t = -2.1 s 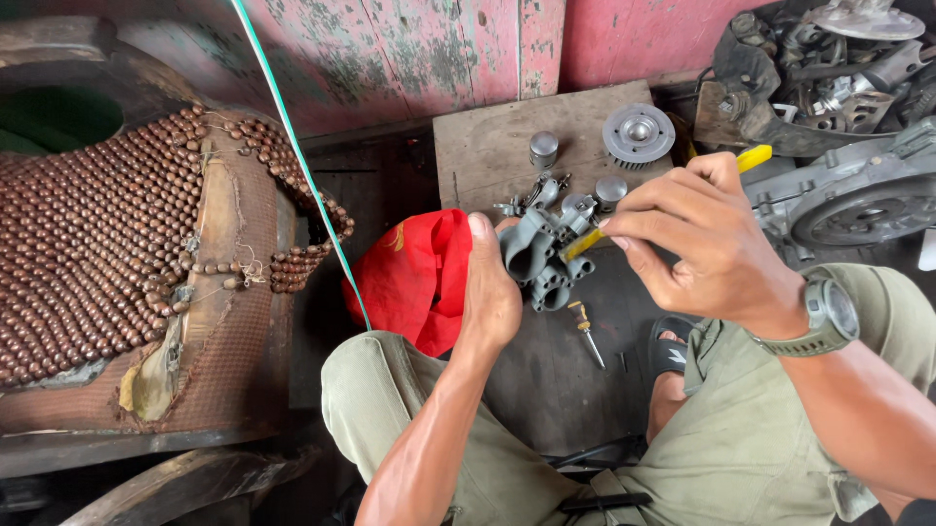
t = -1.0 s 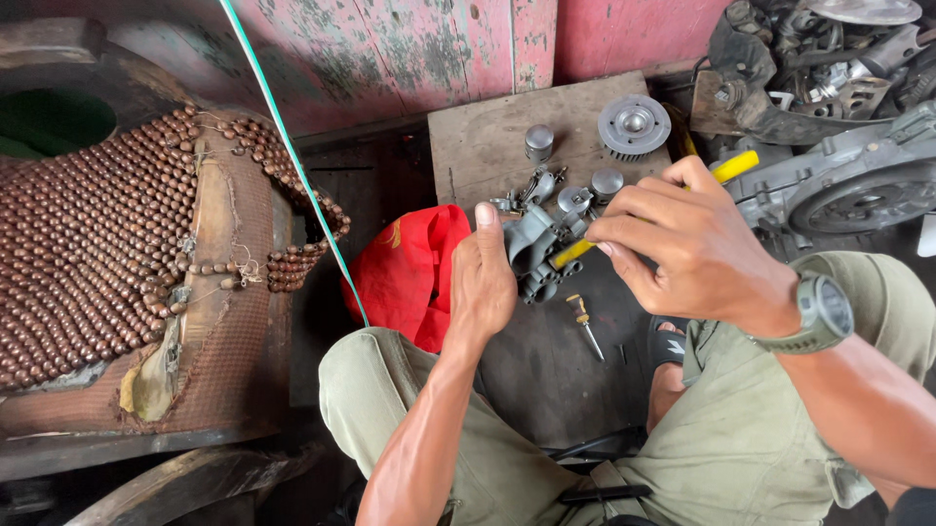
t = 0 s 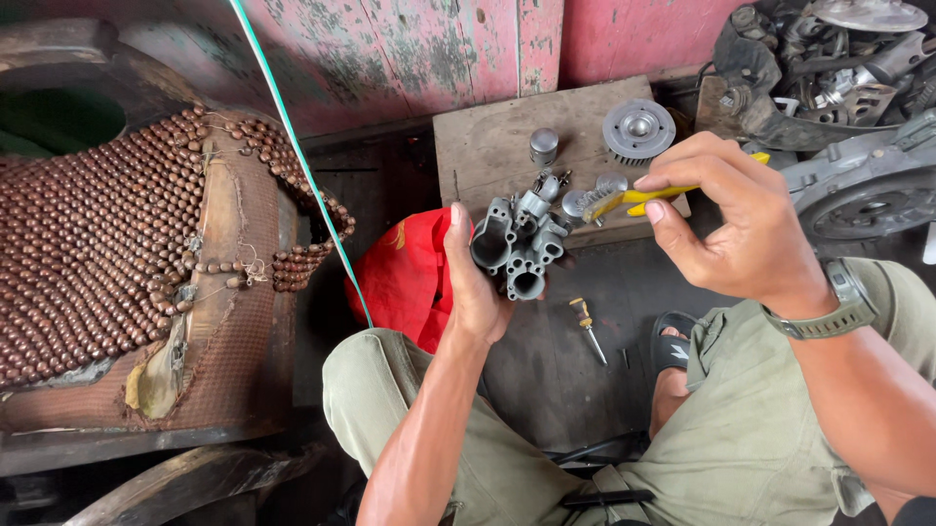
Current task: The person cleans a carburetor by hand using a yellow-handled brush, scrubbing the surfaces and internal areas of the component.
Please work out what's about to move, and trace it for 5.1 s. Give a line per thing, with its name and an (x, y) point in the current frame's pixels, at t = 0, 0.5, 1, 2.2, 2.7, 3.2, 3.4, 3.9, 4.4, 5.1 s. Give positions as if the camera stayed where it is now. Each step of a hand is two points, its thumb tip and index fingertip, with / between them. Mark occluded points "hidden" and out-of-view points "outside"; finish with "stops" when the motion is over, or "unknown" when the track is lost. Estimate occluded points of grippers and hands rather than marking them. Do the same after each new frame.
gray metal carburetor body: (516, 245) (537, 247) (538, 243) (532, 235) (544, 248) (546, 249) (543, 247) (545, 250) (549, 248) (554, 247)
yellow-handled brush: (665, 188) (655, 205) (650, 201) (660, 198) (685, 214) (677, 229) (674, 229) (677, 241) (761, 196) (679, 187)
left hand: (456, 204)/(553, 203) (487, 207)/(538, 206) (503, 213)/(543, 196) (548, 228)/(538, 223) (493, 210)/(552, 220) (488, 210)/(549, 225) (482, 208)/(546, 223) (481, 212)/(547, 222) (477, 214)/(543, 221) (553, 252)/(554, 216)
right hand: (652, 197)/(647, 188) (618, 222)/(614, 228) (626, 221)/(615, 201) (687, 189)/(708, 130) (651, 216)/(642, 209) (639, 230)/(633, 225) (631, 233)/(631, 224) (628, 241)/(627, 233) (752, 180)/(742, 182) (671, 236)/(659, 159)

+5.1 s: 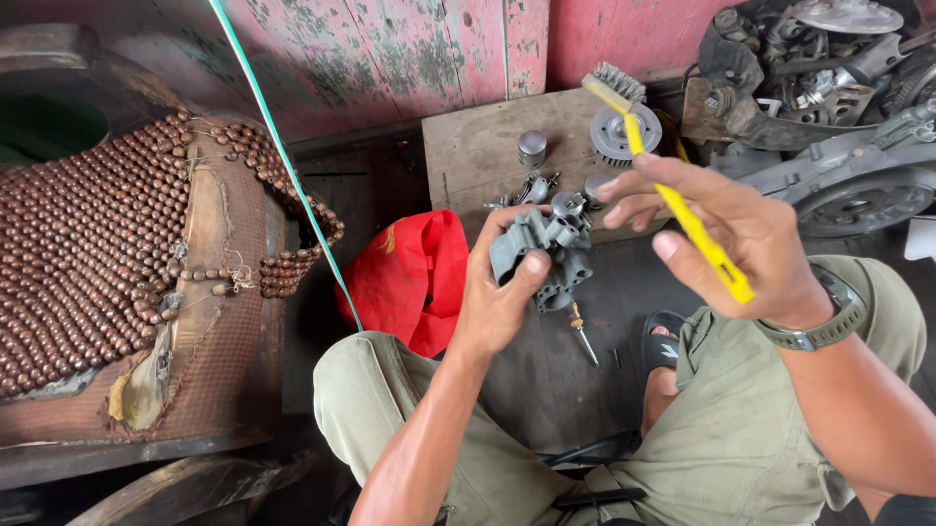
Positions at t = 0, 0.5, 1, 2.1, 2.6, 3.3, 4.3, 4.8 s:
gray metal carburetor body: (544, 250) (529, 250) (528, 260) (537, 270) (540, 271) (533, 275) (507, 220) (513, 234)
yellow-handled brush: (665, 190) (630, 200) (643, 193) (620, 228) (625, 224) (630, 230) (582, 223) (595, 195)
left hand: (543, 255)/(543, 218) (479, 227)/(528, 207) (479, 218)/(527, 224) (497, 217)/(543, 241) (509, 222)/(543, 252) (483, 218)/(545, 241) (456, 212)/(491, 196) (457, 209)/(518, 207)
right hand: (659, 238)/(645, 162) (676, 234)/(610, 189) (644, 202)/(616, 177) (612, 239)/(598, 226) (609, 239)/(612, 238) (615, 248)/(613, 244) (584, 230)/(569, 196) (608, 211)/(601, 181)

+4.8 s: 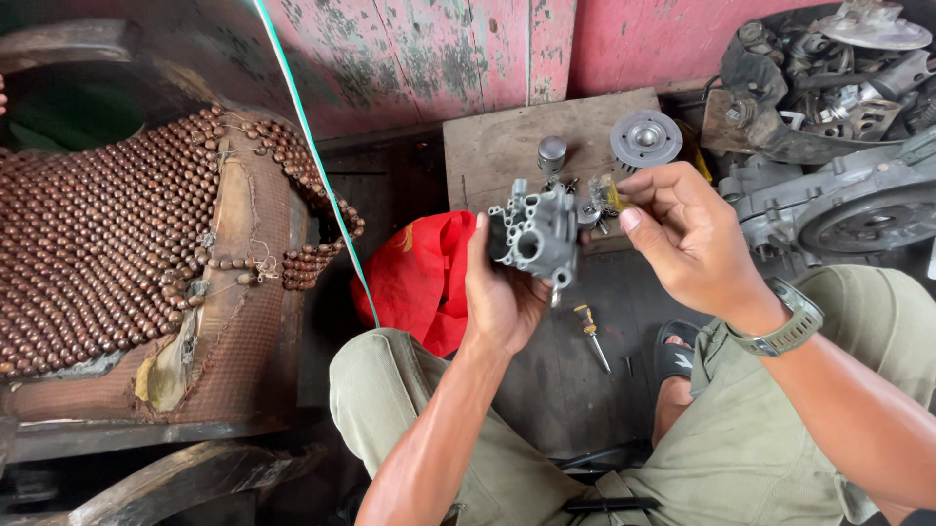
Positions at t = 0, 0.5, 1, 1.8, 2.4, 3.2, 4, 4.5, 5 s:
gray metal carburetor body: (537, 234) (531, 258) (536, 260) (542, 262) (532, 235) (529, 251) (532, 248) (534, 249) (542, 257)
yellow-handled brush: (620, 197) (616, 254) (604, 274) (609, 277) (648, 193) (613, 240) (617, 249) (610, 260) (631, 206)
left hand: (483, 207)/(542, 207) (473, 213)/(522, 210) (469, 215)/(515, 212) (482, 217)/(523, 215) (487, 224)/(517, 197) (471, 213)/(555, 226) (487, 206)/(555, 232) (489, 213)/(549, 238) (498, 213)/(558, 245)
right hand: (632, 213)/(626, 184) (601, 251)/(597, 247) (580, 263)/(582, 276) (586, 259)/(582, 273) (658, 208)/(669, 187) (589, 248)/(584, 251) (591, 259)/(598, 269) (588, 267)/(593, 275) (621, 211)/(617, 209)

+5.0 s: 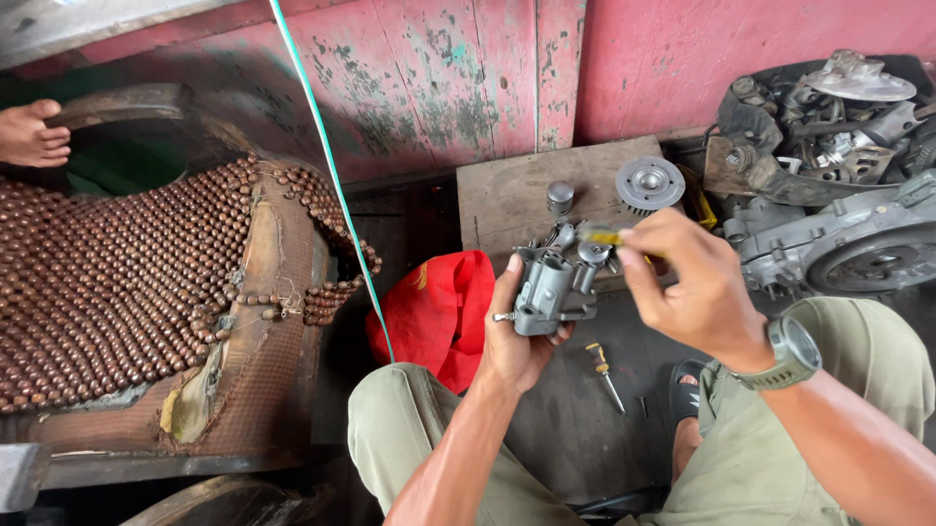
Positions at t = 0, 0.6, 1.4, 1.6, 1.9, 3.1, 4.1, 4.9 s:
gray metal carburetor body: (551, 291) (548, 280) (549, 285) (548, 277) (547, 278) (531, 276) stops
yellow-handled brush: (632, 243) (615, 289) (603, 273) (611, 286) (615, 289) (610, 296) (619, 302) (617, 309)
left hand: (509, 250)/(566, 279) (506, 250)/(565, 271) (512, 255)/(572, 275) (510, 256)/(565, 273) (514, 257)/(558, 269) (504, 250)/(527, 228) (519, 262)/(543, 240) (509, 258)/(553, 264)
right hand: (624, 247)/(619, 245) (593, 297)/(585, 286) (601, 274)/(603, 276) (591, 288)/(596, 290) (591, 306)/(596, 296) (596, 286)/(595, 281) (601, 289)/(609, 284) (594, 285)/(598, 286)

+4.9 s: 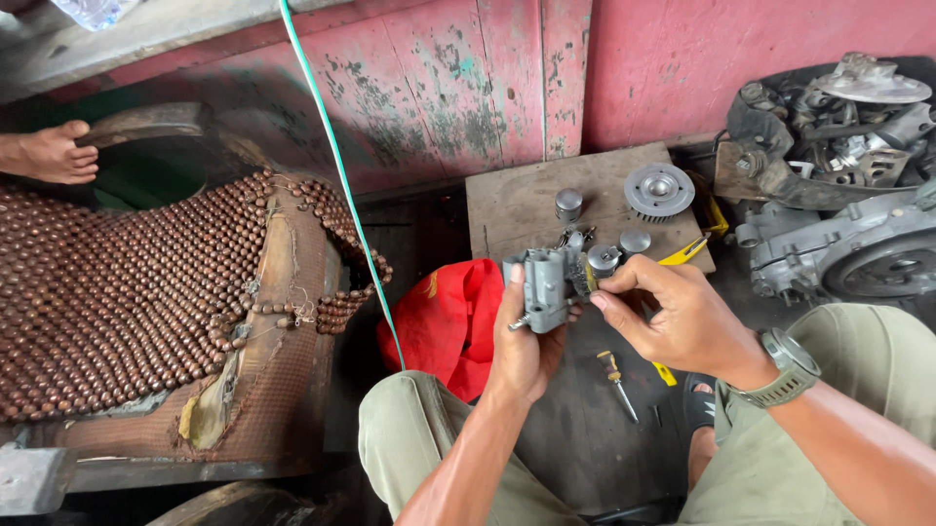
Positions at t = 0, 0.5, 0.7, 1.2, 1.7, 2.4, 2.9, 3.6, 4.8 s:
gray metal carburetor body: (544, 288) (550, 288) (551, 289) (553, 284) (545, 284) (568, 287) (568, 283) (559, 286) (557, 286)
yellow-handled brush: (624, 317) (622, 310) (619, 315) (629, 315) (614, 321) (636, 307) (627, 299) (655, 295) (610, 301)
left hand: (516, 267)/(561, 273) (524, 263)/(561, 276) (526, 263)/(569, 274) (522, 262)/(570, 265) (517, 263)/(564, 262) (526, 259)/(579, 276) (529, 258)/(579, 278) (521, 261)/(569, 282) (537, 264)/(563, 279)
right hand: (601, 294)/(605, 294) (604, 288)/(608, 286) (606, 296)/(606, 291) (604, 302)/(614, 292) (598, 307)/(605, 297) (620, 297)/(621, 297) (623, 299)/(619, 297) (629, 286)/(628, 287) (612, 301)/(614, 310)

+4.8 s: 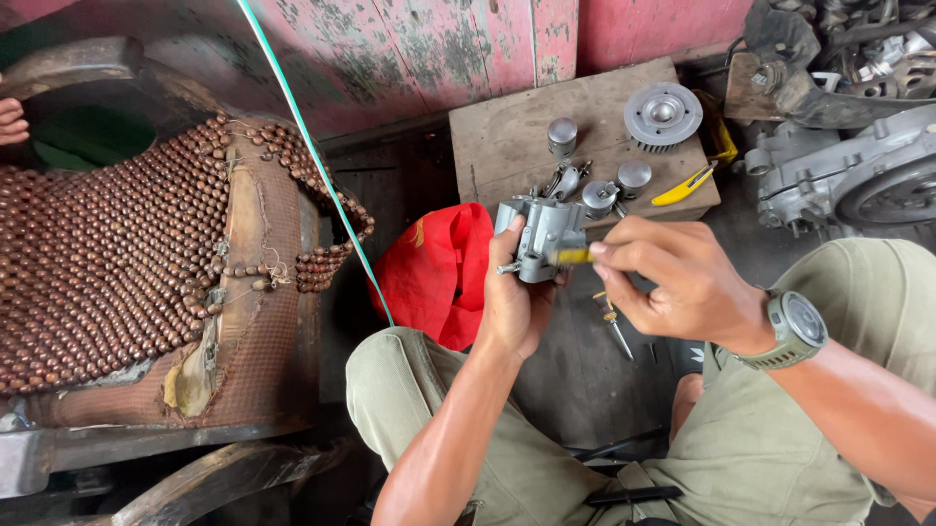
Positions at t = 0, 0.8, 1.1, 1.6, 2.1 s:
left hand: (520, 214)/(550, 228) (522, 213)/(542, 214) (521, 212)/(539, 207) (511, 213)/(523, 203) (510, 209)/(525, 202)

